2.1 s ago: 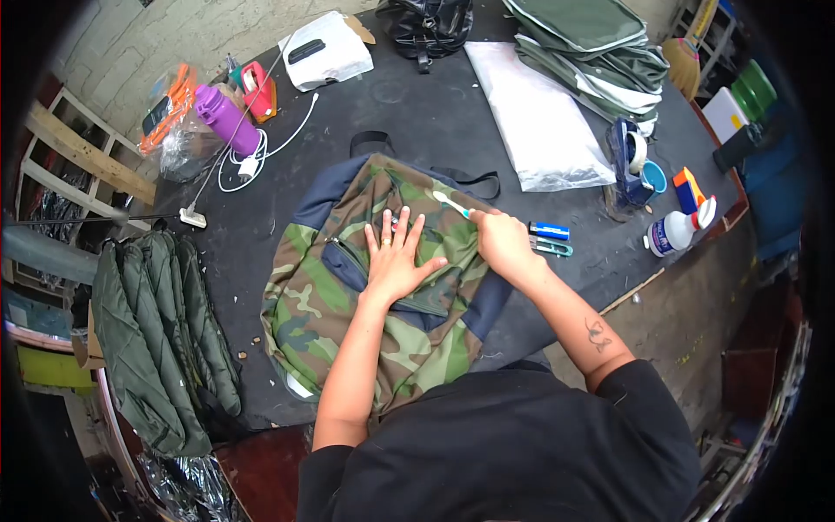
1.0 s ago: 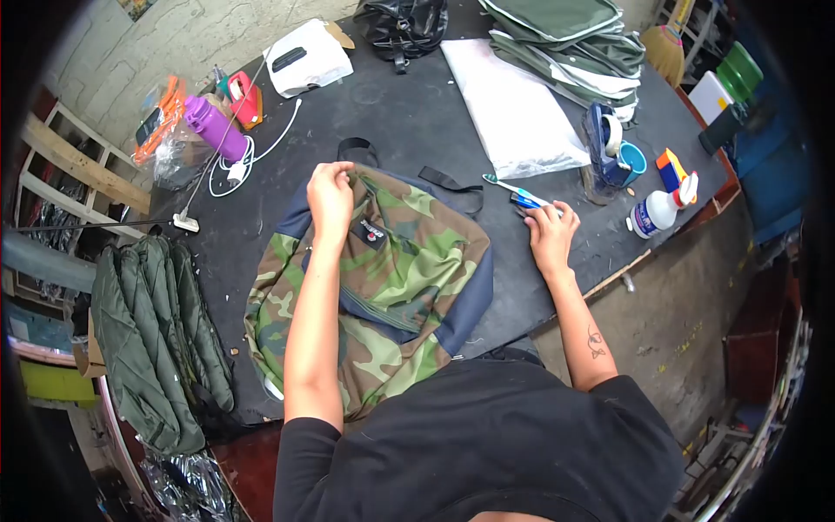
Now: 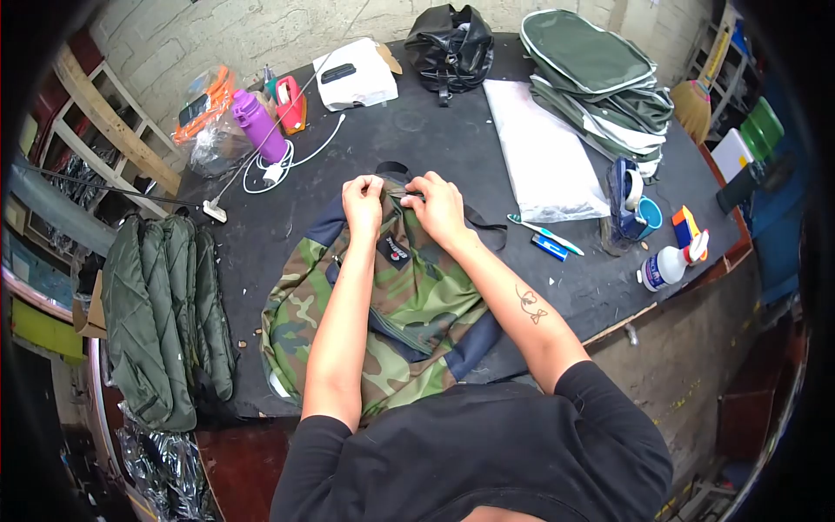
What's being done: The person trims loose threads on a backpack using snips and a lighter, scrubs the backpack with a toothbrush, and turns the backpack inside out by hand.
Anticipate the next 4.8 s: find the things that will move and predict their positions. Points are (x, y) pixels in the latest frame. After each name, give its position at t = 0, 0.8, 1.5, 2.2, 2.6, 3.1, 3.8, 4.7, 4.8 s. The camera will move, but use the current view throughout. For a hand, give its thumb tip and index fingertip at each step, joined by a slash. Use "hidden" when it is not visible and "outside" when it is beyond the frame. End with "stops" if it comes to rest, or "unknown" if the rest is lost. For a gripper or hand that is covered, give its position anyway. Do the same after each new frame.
camouflage backpack: (389, 298) (383, 302) (383, 302) (387, 297) (391, 291) (383, 287) (371, 284) stops
blue lighter: (549, 247) (549, 247) (549, 247) (549, 247) (549, 247) (541, 241) (421, 265) (453, 241) (487, 217)
green thread snips: (410, 196) (546, 258) (543, 266) stops
left hand: (377, 179)/(377, 183) (224, 403)/(214, 401) (365, 302)/(361, 287) (346, 286)/(363, 284) (315, 265)/(357, 241) (340, 238)/(368, 221) (349, 258)/(377, 238) (333, 268)/(365, 233) (324, 279)/(350, 242)
right hand: (407, 199)/(414, 189) (528, 254)/(544, 244) (650, 374)/(595, 331) (666, 332)/(626, 290) (696, 336)/(671, 302) (546, 241)/(548, 232) (418, 275)/(423, 265) (428, 241)/(449, 231) (460, 210)/(480, 201)

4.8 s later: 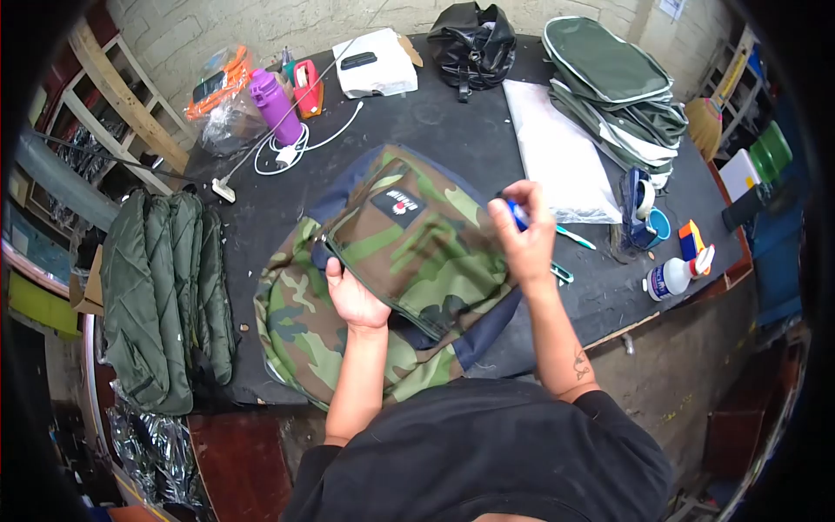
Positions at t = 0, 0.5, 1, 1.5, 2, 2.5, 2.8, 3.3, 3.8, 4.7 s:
camouflage backpack: (389, 274) (380, 270) (398, 277) (391, 270) (390, 271) (393, 271) (377, 226) (400, 220) (400, 234) (399, 256)
blue lighter: (514, 213) (494, 248) (510, 195) (479, 188) (507, 184) (500, 194) (519, 199) (545, 207) (432, 250) (474, 195)
left hand: (342, 264)/(373, 228) (336, 229)/(375, 203) (339, 252)/(377, 231) (315, 269)/(354, 239) (315, 259)/(334, 231) (313, 273)/(344, 243) (312, 120)/(319, 108) (360, 213)/(385, 201) (363, 200)/(388, 177) (390, 269)/(389, 232)
right hand: (488, 204)/(506, 196) (467, 253)/(475, 260) (473, 196)/(481, 209) (441, 195)/(450, 209) (465, 185)/(468, 196) (462, 194)/(468, 203) (529, 173)/(519, 178) (505, 201)/(509, 187) (412, 254)/(436, 244) (465, 188)/(455, 175)

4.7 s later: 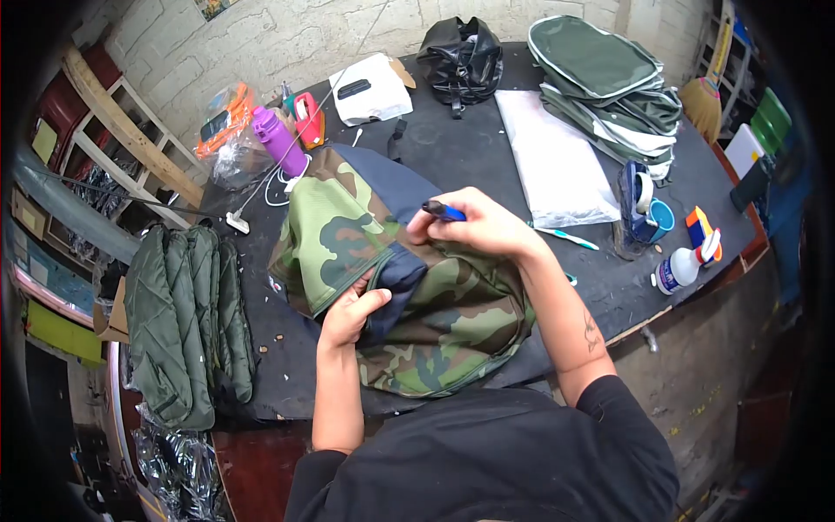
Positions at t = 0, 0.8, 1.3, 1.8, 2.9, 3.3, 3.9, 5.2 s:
camouflage backpack: (398, 274) (340, 120) (343, 152) (351, 163) (425, 223) (407, 222) (399, 242) (408, 259)
blue lighter: (444, 211) (563, 239) (563, 263) stops
left hand: (383, 286)/(382, 252) (245, 137)/(255, 117) (278, 209)/(291, 182) (294, 250)/(306, 226) (405, 156)/(395, 160) (441, 152)/(429, 158) (357, 139)/(379, 167) (370, 195)/(391, 191)
right hand: (448, 205)/(436, 194) (552, 240)/(568, 231) (417, 148)/(383, 150) (464, 166)/(432, 156) (499, 241)/(518, 230) (495, 190)/(502, 182) (508, 223)/(493, 222) (495, 159)/(489, 156)

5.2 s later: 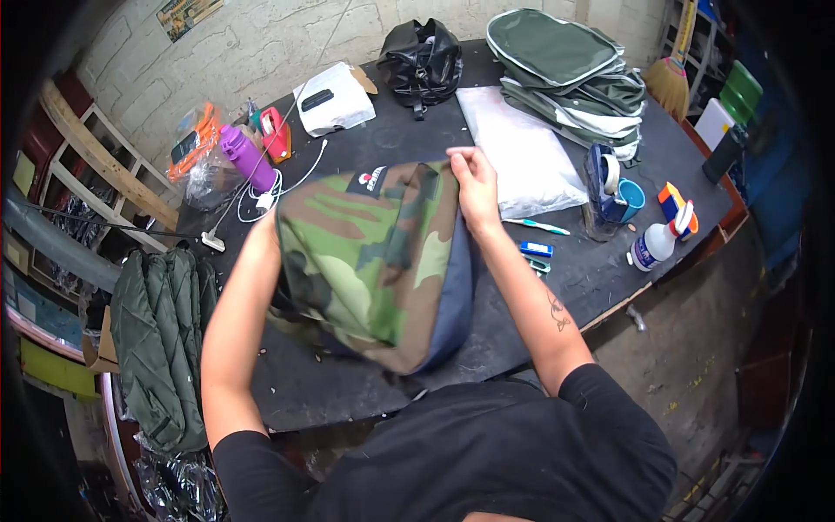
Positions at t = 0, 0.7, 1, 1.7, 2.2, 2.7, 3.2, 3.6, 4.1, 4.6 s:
camouflage backpack: (376, 261) (371, 283) (374, 280) (362, 281) (372, 270) (391, 267) (355, 270) (337, 239) (351, 246) (348, 237)
left hand: (334, 202)/(354, 196) (338, 197)/(340, 209) (359, 193)/(355, 194) (407, 201)/(395, 199) (332, 214)/(318, 219) (284, 250)/(299, 260) (214, 244)/(236, 210) (160, 274)/(185, 215) (268, 222)/(271, 198) (325, 221)/(317, 197)
right hand: (452, 155)/(446, 152) (453, 216)/(451, 206) (406, 220)/(409, 221) (410, 218)/(408, 210) (422, 203)/(419, 191) (434, 182)/(436, 179) (416, 203)/(411, 190) (437, 147)/(438, 117) (367, 114)/(348, 101) (273, 89)/(275, 105)

